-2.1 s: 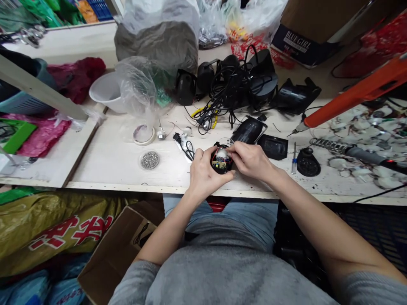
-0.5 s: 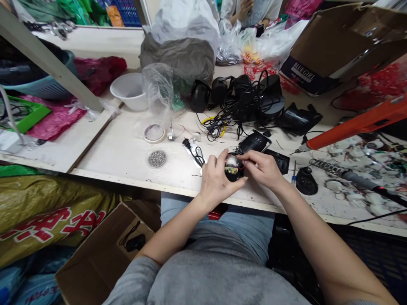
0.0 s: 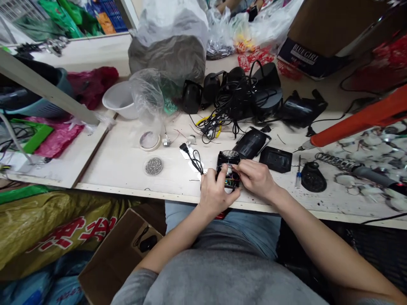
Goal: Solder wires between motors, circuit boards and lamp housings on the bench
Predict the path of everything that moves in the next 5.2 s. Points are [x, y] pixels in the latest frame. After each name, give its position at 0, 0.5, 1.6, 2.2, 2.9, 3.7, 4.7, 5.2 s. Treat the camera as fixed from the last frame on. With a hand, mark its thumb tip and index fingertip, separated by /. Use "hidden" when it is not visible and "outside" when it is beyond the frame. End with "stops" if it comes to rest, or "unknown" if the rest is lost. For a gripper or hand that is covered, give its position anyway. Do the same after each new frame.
black lamp housing with motor and cord: [229, 169] [226, 169] [227, 165] [227, 164] [227, 163] [227, 161] [229, 165] [228, 167]
curved black housing cover: [251, 143] [251, 143] [251, 143] [251, 143] [251, 143] [251, 143] [250, 145] [259, 146]
left hand: [237, 185]/[225, 165] [229, 192]/[220, 170] [224, 185]/[236, 179] [223, 182]/[233, 177] [223, 181]/[230, 176] [227, 185]/[234, 169] [223, 185]/[227, 175] [219, 191]/[206, 143]
right hand: [236, 167]/[239, 178] [250, 171]/[240, 166] [242, 185]/[235, 183] [234, 189]/[231, 183] [236, 173]/[229, 172] [232, 174]/[229, 175] [241, 161]/[248, 131] [246, 173]/[252, 132]

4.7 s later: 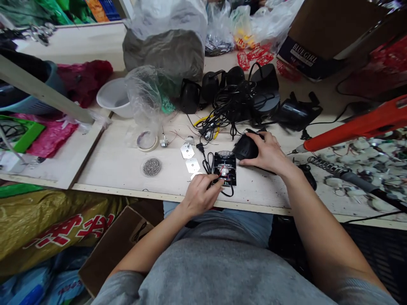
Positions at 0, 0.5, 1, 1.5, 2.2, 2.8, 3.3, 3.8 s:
curved black housing cover: [247, 147] [254, 152] [231, 169] [229, 168] [228, 169] [228, 167] stops
left hand: [219, 187]/[224, 179] [216, 192]/[203, 147] [224, 191]/[222, 144] [226, 193]/[223, 143] [223, 189]/[223, 143] [235, 172]/[216, 133] [233, 169]/[217, 139] [235, 168]/[218, 141]
right hand: [237, 163]/[245, 133] [242, 177]/[248, 139] [230, 188]/[227, 158] [230, 187]/[225, 158] [230, 189]/[222, 159] [225, 192]/[217, 159] [230, 172]/[234, 160] [233, 190]/[231, 192]

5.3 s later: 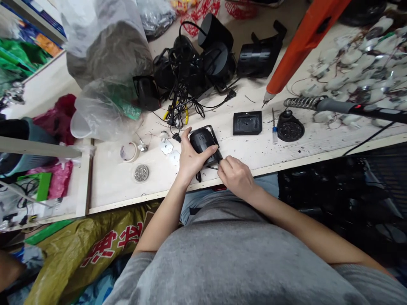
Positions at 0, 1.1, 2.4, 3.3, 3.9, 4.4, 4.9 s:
black lamp housing with motor and cord: [205, 147] [193, 148] [187, 150] [198, 148] stops
curved black housing cover: [205, 144] [193, 146] [186, 148] [197, 147] stops
orange electric screwdriver: [300, 44] [300, 44] [300, 44] [300, 44] [300, 44] [272, 30] [234, 93]
left hand: [215, 147]/[191, 127] [197, 154]/[191, 139] [189, 149]/[190, 142] [202, 157]/[194, 136] [199, 157]/[193, 137] [199, 157]/[196, 145] [197, 154]/[196, 142]
right hand: [221, 165]/[220, 171] [199, 165]/[204, 140] [185, 182]/[181, 136] [205, 134]/[201, 134] [292, 78]/[337, 47] [254, 47]/[263, 4] [254, 77]/[212, 86]

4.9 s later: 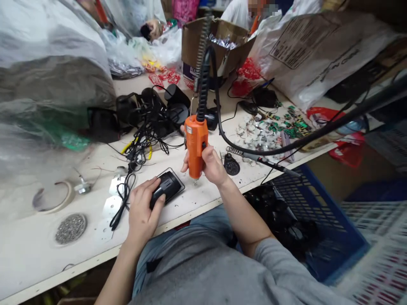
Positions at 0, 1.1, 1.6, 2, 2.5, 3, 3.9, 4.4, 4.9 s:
black lamp housing with motor and cord: [166, 188] [141, 199] [145, 194] [146, 196] [145, 196] [145, 197] [141, 205] [142, 200] [143, 207]
curved black housing cover: [166, 186] [161, 190] [160, 191] [160, 192] [159, 194] [159, 193] [158, 197] [159, 191] [162, 196]
orange electric screwdriver: [196, 146] [187, 183] [190, 195] [154, 186] [150, 157] [112, 176] [114, 167] [165, 144] [196, 131]
left hand: [162, 194]/[162, 181] [172, 199]/[161, 183] [171, 200]/[162, 183] [170, 202]/[161, 181] [171, 204]/[153, 186] [170, 206]/[154, 187] [174, 212]/[157, 187] [170, 207]/[158, 185] [173, 211]/[161, 187]
right hand: [210, 147]/[180, 139] [188, 186]/[158, 180] [167, 195]/[159, 196] [159, 177]/[141, 172] [158, 164]/[139, 164] [113, 177]/[108, 169] [133, 181]/[105, 178] unknown

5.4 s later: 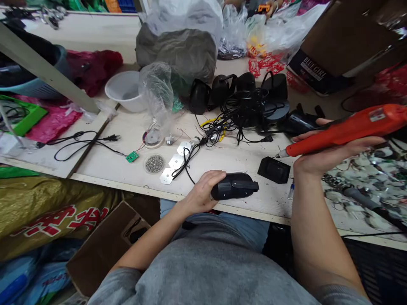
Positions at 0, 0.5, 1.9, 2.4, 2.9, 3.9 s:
black lamp housing with motor and cord: [234, 186] [211, 151] [62, 132] [53, 130] stops
curved black housing cover: [234, 186] [209, 150] [52, 130] stops
orange electric screwdriver: [347, 131] outside stops
black power cord with green circuit board: [89, 144] [89, 144] [89, 144] [103, 142] [101, 135] [200, 165]
white wired LED plate: [153, 136] [153, 136] [153, 136] [153, 136] [152, 138] [270, 172]
left hand: [218, 195]/[227, 175] [198, 149]/[204, 154] [49, 130]/[24, 128] [96, 141]/[105, 142] [66, 121]/[78, 120] [206, 165]/[213, 167]
right hand: [398, 143]/[319, 133] [342, 139]/[343, 125] unknown

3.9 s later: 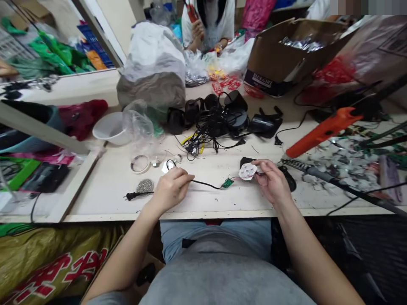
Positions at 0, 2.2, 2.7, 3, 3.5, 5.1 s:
black power cord with green circuit board: [181, 179] [196, 172] [188, 177] [186, 177] [184, 178] [179, 182]
soldering iron: [328, 177] [359, 215] [307, 199] [302, 197] [303, 197] hidden
left hand: [187, 178]/[194, 178] [273, 147]/[273, 135] [250, 177]/[247, 181] [250, 178]/[247, 182] [250, 178]/[247, 183] [163, 152]/[164, 153]
right hand: [259, 161]/[253, 164] [325, 203]/[322, 193] [286, 185]/[282, 179] [282, 184]/[280, 178] [282, 183]/[279, 177] unknown

